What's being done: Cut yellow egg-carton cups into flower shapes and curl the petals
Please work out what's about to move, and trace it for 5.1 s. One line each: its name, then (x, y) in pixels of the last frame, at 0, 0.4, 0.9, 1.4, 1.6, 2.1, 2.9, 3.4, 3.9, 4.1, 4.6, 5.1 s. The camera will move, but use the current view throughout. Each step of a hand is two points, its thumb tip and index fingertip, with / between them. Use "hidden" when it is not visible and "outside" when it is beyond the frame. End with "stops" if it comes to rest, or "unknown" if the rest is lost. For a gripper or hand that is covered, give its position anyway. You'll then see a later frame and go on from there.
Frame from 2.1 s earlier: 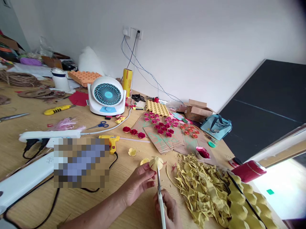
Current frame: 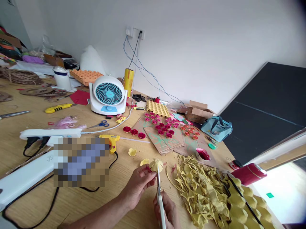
white-handled scissors: (160, 197) (160, 197) (159, 198) (159, 198) (156, 196) (164, 194) (176, 190) (183, 186) (184, 185) (188, 187) (184, 189) (181, 186)
yellow egg-carton cup: (156, 166) (156, 165) (155, 166) (156, 167) (152, 167) (149, 166) (153, 176) (159, 177) (165, 186) (167, 195) (165, 200) (162, 191)
left hand: (157, 173)/(154, 173) (157, 172)/(156, 172) (162, 175)/(157, 177) (162, 176)/(159, 171) (152, 167)/(153, 166) (149, 165)/(149, 163) (157, 176)/(156, 176) (162, 183)/(163, 182) (165, 196)/(167, 188) (167, 209)/(171, 201) (166, 198)/(162, 199) (163, 190)/(162, 189)

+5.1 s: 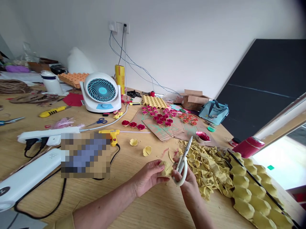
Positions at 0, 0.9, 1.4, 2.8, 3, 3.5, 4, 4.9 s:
white-handled scissors: (183, 162) (181, 162) (181, 164) (165, 173) stops
yellow egg-carton cup: (165, 169) (166, 169) (164, 174) (155, 157) (155, 157) (155, 157) (154, 156) (160, 159)
left hand: (166, 166)/(165, 167) (165, 166)/(163, 167) (168, 171)/(164, 171) (156, 152)/(153, 152) (157, 153)/(154, 153) (160, 155)/(157, 156) (157, 154)/(152, 153) (160, 158)/(157, 153)
right hand: (173, 171)/(174, 162) (172, 172)/(173, 161) (170, 174)/(172, 163) (164, 179)/(168, 184) (163, 178)/(168, 183) (164, 177)/(168, 181) stops

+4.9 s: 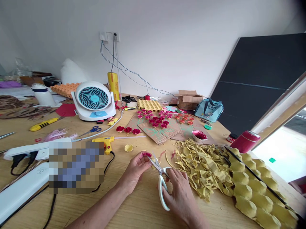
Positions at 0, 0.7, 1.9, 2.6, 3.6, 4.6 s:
white-handled scissors: (162, 176) (162, 177) (162, 181) (166, 177) (164, 175) (174, 166)
yellow egg-carton cup: (154, 163) (155, 166) (157, 169) (153, 167) (149, 163) (160, 175)
left hand: (154, 162)/(151, 157) (157, 166)/(153, 160) (157, 167)/(152, 159) (154, 165)/(152, 153) (150, 159)/(148, 149) (162, 177)/(160, 173)
right hand: (161, 183)/(165, 184) (161, 184)/(166, 185) (160, 188)/(167, 192) (161, 182)/(168, 191) (162, 180)/(166, 189) (164, 176)/(166, 168)

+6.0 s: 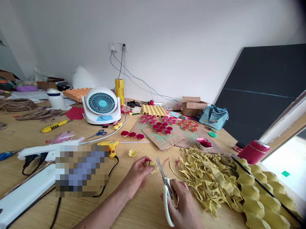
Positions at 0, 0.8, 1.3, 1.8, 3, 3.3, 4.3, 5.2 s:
white-handled scissors: (165, 185) (165, 187) (165, 188) (165, 190) (176, 180) (184, 177) (167, 186) (166, 189)
yellow egg-carton cup: (154, 168) (154, 171) (155, 172) (155, 174) (160, 186) (167, 180) (154, 164) (155, 168)
left hand: (155, 167)/(152, 163) (158, 171)/(155, 168) (158, 174)/(156, 170) (158, 175)/(156, 171) (165, 197)/(168, 170) (170, 199)/(170, 172) (156, 169)/(153, 156) (160, 175)/(157, 160)
right hand: (163, 193)/(169, 201) (163, 193)/(169, 199) (164, 195)/(169, 199) (164, 197)/(171, 203) (165, 189)/(168, 183) (173, 182)/(174, 177) (162, 194)/(167, 194) (163, 198)/(161, 193)

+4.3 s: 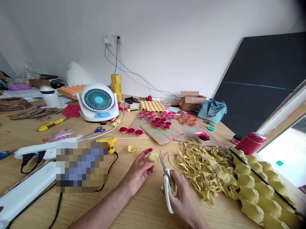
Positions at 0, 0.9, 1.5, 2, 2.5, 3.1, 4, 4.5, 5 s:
white-handled scissors: (166, 179) (165, 181) (166, 182) (166, 182) (163, 183) (179, 168) (177, 170) (168, 175) (163, 176)
yellow egg-carton cup: (153, 158) (154, 162) (156, 163) (153, 162) (149, 161) (161, 168) (159, 166) (156, 162) (154, 163)
left hand: (155, 163)/(152, 151) (159, 168)/(156, 154) (159, 170)/(156, 155) (157, 170)/(156, 153) (154, 171)/(156, 151) (166, 175)/(163, 162) (158, 164)/(157, 155) (154, 160)/(152, 152) (156, 161)/(152, 152)
right hand: (162, 186)/(166, 186) (162, 190)/(160, 185) (163, 191)/(162, 192) (164, 192)/(162, 194) (160, 191)/(162, 197) (168, 177)/(169, 168) (169, 177)/(171, 173) (164, 180)/(168, 187) (163, 183)/(166, 186)

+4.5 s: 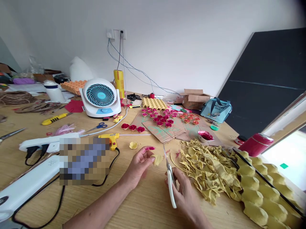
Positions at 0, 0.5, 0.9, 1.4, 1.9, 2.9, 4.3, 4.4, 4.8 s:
white-handled scissors: (170, 174) (165, 174) (164, 175) (165, 176) (165, 177) (165, 179) (181, 166) (180, 166) (178, 168)
yellow egg-carton cup: (157, 160) (156, 161) (157, 163) (159, 166) (159, 167) (154, 165) (163, 171) (163, 170) (163, 167)
left hand: (156, 157)/(154, 149) (157, 159)/(154, 150) (159, 161)/(155, 150) (161, 164)/(158, 153) (161, 164)/(158, 153) (156, 163)/(156, 146) (169, 187)/(170, 163) (168, 182)/(168, 162) (165, 172)/(164, 159)
right hand: (166, 178)/(169, 185) (164, 181)/(167, 184) (164, 182)/(167, 184) (163, 182)/(166, 184) (163, 183)/(169, 188) (162, 184)/(165, 193) (172, 173)/(172, 167) (171, 174)/(171, 168) (167, 175)/(169, 170)

